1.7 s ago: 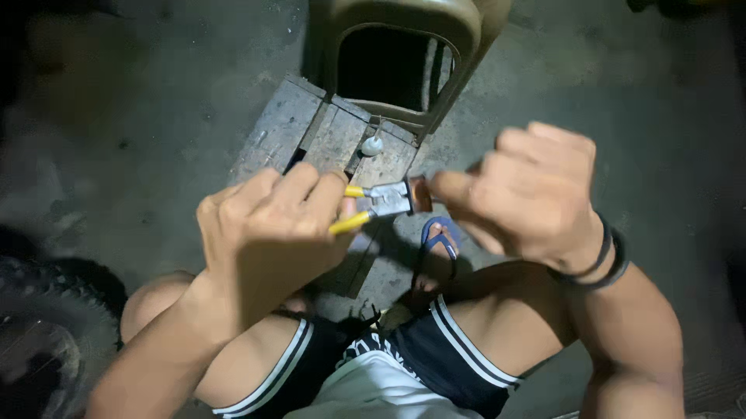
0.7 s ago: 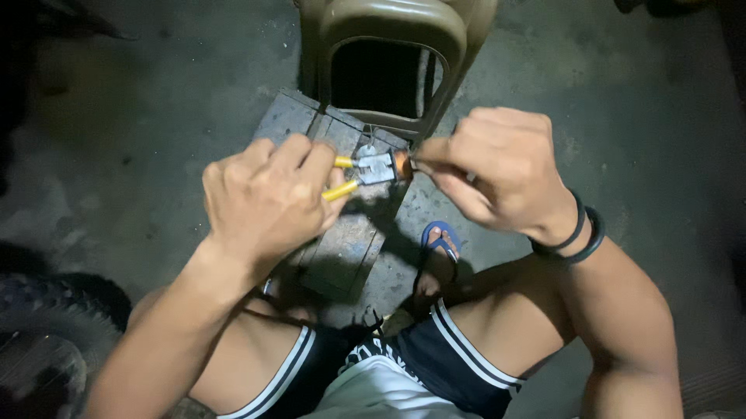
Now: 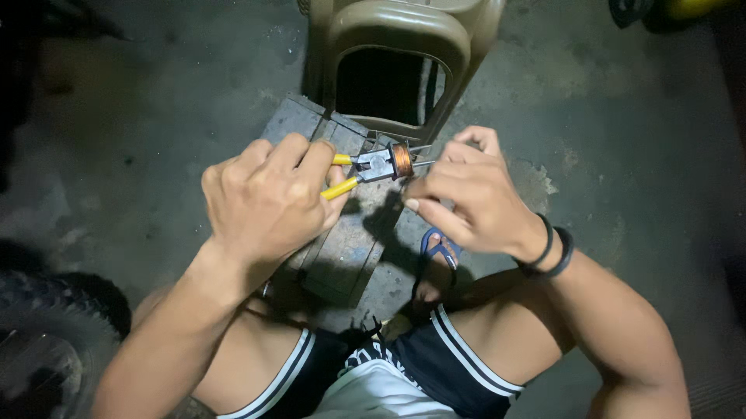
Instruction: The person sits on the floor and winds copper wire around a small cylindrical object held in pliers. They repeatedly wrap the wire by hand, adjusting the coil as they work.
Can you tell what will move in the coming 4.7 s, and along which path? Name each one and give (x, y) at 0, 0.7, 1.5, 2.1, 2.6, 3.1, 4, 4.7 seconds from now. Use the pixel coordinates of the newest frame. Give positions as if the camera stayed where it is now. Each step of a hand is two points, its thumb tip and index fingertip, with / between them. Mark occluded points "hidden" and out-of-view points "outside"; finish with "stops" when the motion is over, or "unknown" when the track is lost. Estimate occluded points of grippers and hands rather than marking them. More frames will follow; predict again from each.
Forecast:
yellow-handled pliers: (364, 168) (371, 196) (364, 194) (361, 177) (377, 208) (359, 177) (362, 181) (382, 214)
small spool of copper wire: (401, 161) (413, 193) (401, 188) (398, 169) (415, 205) (398, 170) (401, 175) (423, 211)
left hand: (330, 161)/(314, 172) (345, 186)/(322, 192) (355, 183)/(315, 189) (327, 170)/(313, 180) (343, 187)/(326, 206) (335, 169)/(309, 176) (365, 185)/(311, 182) (335, 192)/(334, 208)
right hand: (412, 198)/(410, 200) (420, 161)/(415, 166) (446, 192)/(430, 195) (408, 203)/(404, 206) (423, 169)/(421, 174) (412, 205)/(410, 208) (405, 203)/(419, 205) (418, 157)/(421, 164)

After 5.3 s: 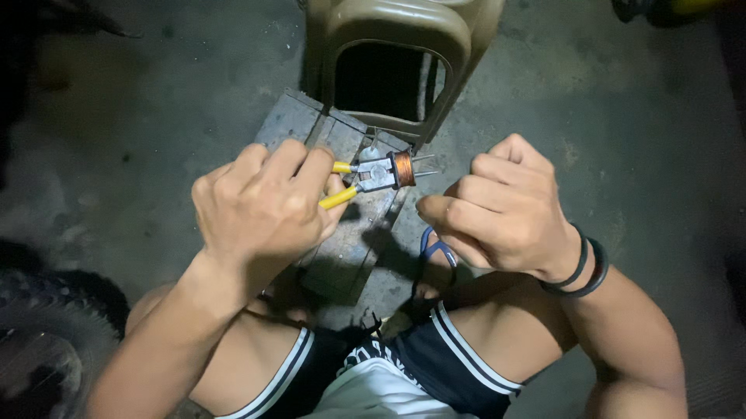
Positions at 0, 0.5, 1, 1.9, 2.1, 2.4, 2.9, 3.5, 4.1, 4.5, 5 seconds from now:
yellow-handled pliers: (364, 177) (376, 209) (363, 186) (362, 171) (372, 193) (369, 193) (364, 184) (358, 175) (366, 205) (363, 188) (373, 207)
small spool of copper wire: (403, 169) (419, 204) (403, 178) (400, 165) (411, 189) (411, 188) (403, 177) (395, 166) (408, 199) (402, 179) (416, 203)
left hand: (343, 166)/(305, 185) (332, 188)/(325, 203) (336, 173)/(311, 192) (335, 161)/(311, 172) (342, 172)/(323, 187) (337, 175)/(318, 184) (339, 171)/(314, 180) (323, 166)/(307, 175) (330, 186)/(317, 200) (327, 177)/(314, 189) (337, 184)/(327, 199)
right hand: (437, 210)/(433, 211) (412, 172)/(413, 177) (429, 216)/(434, 208) (422, 195)/(420, 198) (432, 157)/(423, 171) (408, 179)/(406, 184) (445, 174)/(430, 188) (407, 211)/(409, 214) (406, 170)/(404, 176) (420, 222)/(421, 224) (414, 168)/(413, 173)

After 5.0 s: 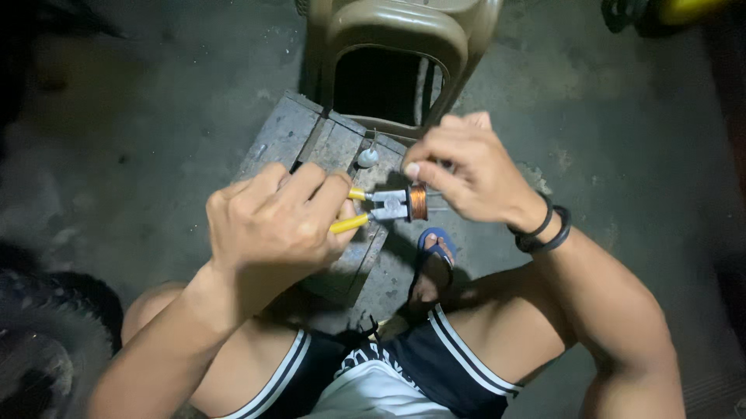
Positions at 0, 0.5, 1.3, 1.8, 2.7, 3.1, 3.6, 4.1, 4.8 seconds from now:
yellow-handled pliers: (375, 206) (366, 184) (369, 213) (386, 230) (388, 236) (349, 170) (322, 124) (367, 187) (350, 138)
small spool of copper wire: (417, 203) (404, 178) (416, 211) (428, 232) (431, 237) (394, 165) (362, 111) (407, 184) (387, 130)
left hand: (340, 183)/(329, 198) (344, 174)/(314, 185) (349, 192)/(324, 194) (346, 208)/(342, 210) (342, 210)/(339, 222) (312, 149)/(295, 156) (283, 121)/(275, 118) (345, 170)/(318, 171) (307, 128)/(303, 136)
right hand: (414, 168)/(413, 175) (433, 206)/(426, 207) (418, 156)/(416, 166) (438, 80)/(436, 91) (437, 71)/(436, 82) (406, 185)/(407, 195) (415, 245)/(421, 235) (451, 124)/(436, 116) (404, 189)/(415, 200)

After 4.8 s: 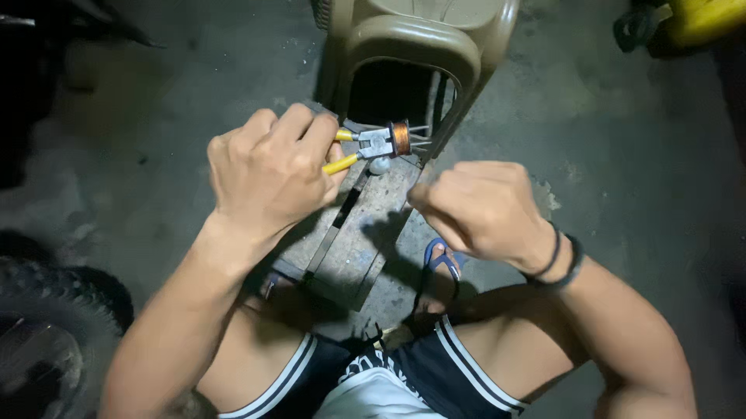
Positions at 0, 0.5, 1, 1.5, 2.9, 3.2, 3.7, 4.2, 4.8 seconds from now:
yellow-handled pliers: (364, 145) (386, 196) (378, 178) (372, 169) (389, 197) (371, 173) (384, 189) (364, 161) (377, 188)
small spool of copper wire: (400, 139) (429, 195) (416, 172) (412, 165) (430, 196) (412, 167) (424, 188) (402, 153) (419, 184)
left hand: (323, 134)/(318, 142) (358, 178)/(340, 185) (337, 162)/(325, 180) (339, 154)/(319, 174) (368, 178)/(340, 188) (335, 157)/(320, 172) (358, 175)/(334, 185) (317, 154)/(310, 171) (349, 170)/(328, 181)
right hand: (415, 196)/(425, 207) (430, 151)/(426, 156) (454, 172)/(442, 190) (415, 188)/(415, 194) (427, 141)/(427, 144) (414, 195)/(413, 198) (431, 152)/(433, 158) (408, 215)/(418, 220) (411, 163)/(416, 172)

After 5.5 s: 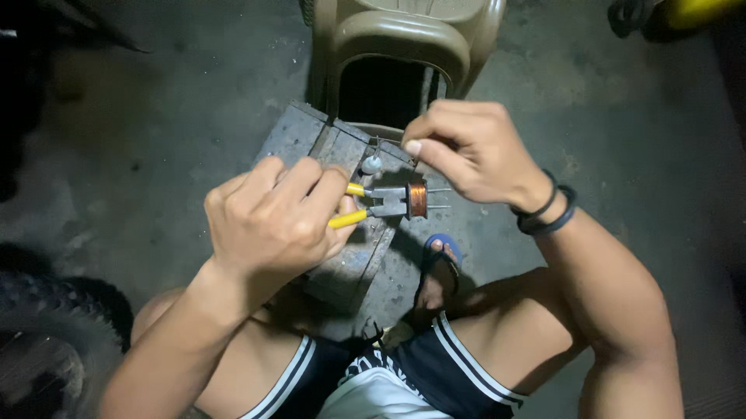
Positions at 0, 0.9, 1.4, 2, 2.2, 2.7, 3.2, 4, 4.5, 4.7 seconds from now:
yellow-handled pliers: (375, 201) (374, 198) (380, 197) (367, 160) (374, 167) (390, 198) (395, 208) (367, 163) (375, 178) (383, 198)
small spool of copper wire: (417, 199) (415, 196) (418, 195) (404, 152) (411, 162) (429, 198) (437, 206) (409, 156) (413, 173) (426, 195)
left hand: (351, 186)/(327, 191) (347, 180)/(324, 194) (356, 176)/(327, 192) (333, 148)/(313, 159) (373, 169)/(320, 160) (371, 207)/(349, 166) (359, 213)/(362, 166) (332, 155)/(310, 162) (329, 163)/(320, 170) (353, 182)/(328, 182)
right hand: (408, 147)/(409, 154) (407, 173)/(413, 179) (440, 178)/(439, 180) (408, 205)/(413, 208) (429, 199)/(426, 201) (444, 167)/(435, 178) (436, 156)/(434, 168) (415, 171)/(421, 179) (432, 171)/(431, 167) (419, 145)/(422, 153)

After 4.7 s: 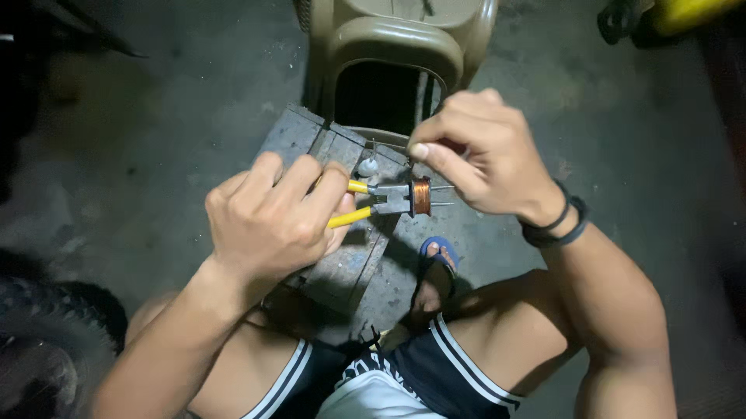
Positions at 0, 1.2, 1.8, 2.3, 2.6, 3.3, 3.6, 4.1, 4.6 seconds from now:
yellow-handled pliers: (379, 199) (362, 174) (362, 183) (375, 203) (359, 183) (364, 200) (352, 174) (368, 205) (364, 191)
small spool of copper wire: (421, 196) (401, 167) (405, 179) (413, 200) (400, 177) (408, 195) (391, 166) (410, 203) (403, 185)
left hand: (350, 183)/(325, 183) (319, 162)/(306, 172) (320, 171)/(308, 173) (349, 187)/(319, 195) (322, 171)/(304, 175) (334, 183)/(311, 187) (303, 161)/(295, 179) (332, 188)/(313, 200) (317, 177)/(308, 187)
right hand: (414, 148)/(417, 155) (411, 204)/(410, 209) (412, 191)/(421, 200) (423, 157)/(420, 168) (415, 189)/(422, 198) (402, 174)/(404, 182) (404, 225)/(403, 225) (406, 169)/(401, 175) (422, 206)/(421, 209)

